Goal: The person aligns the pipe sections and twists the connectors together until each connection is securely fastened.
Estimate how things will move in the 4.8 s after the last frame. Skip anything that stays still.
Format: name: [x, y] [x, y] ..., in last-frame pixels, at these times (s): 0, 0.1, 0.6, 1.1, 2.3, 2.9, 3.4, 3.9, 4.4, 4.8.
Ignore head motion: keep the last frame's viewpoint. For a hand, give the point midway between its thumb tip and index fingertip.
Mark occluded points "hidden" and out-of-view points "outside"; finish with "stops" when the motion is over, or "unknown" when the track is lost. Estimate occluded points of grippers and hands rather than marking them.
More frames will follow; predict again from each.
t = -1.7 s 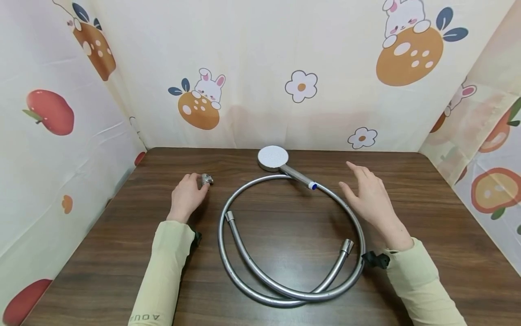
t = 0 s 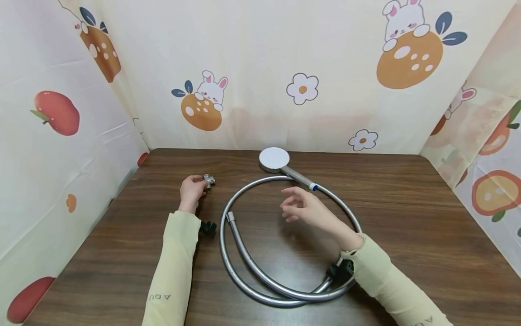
small chrome elbow fitting: [209, 181] [209, 181] [210, 181] [210, 179] [215, 172] [216, 172] [219, 170] [222, 170] stops
coiled silver shower hose: [260, 273] [260, 273] [260, 273] [260, 273] [260, 273] [259, 272] [260, 268] [260, 265] [260, 263] [261, 261]
left hand: [202, 179] [203, 179] [207, 177] [207, 178] [213, 171] [215, 170] [219, 169] [221, 169] stops
right hand: [283, 201] [280, 203] [263, 217] [252, 223] [234, 224] [232, 224] [232, 217] [230, 213] [231, 210] [235, 207]

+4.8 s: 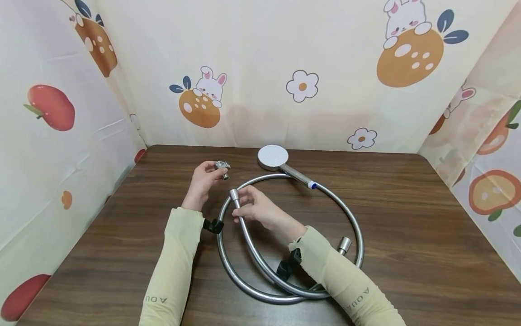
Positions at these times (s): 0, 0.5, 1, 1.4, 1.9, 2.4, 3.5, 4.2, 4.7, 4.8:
small chrome elbow fitting: [222, 168] [225, 167] [228, 165] [230, 163] [233, 162] [239, 165] stops
coiled silver shower hose: [260, 259] [261, 257] [264, 248] stops
left hand: [221, 167] [226, 166] [229, 165] [231, 161] [234, 159] [237, 161] stops
right hand: [233, 205] [236, 200] [236, 189] [238, 190] [245, 183] stops

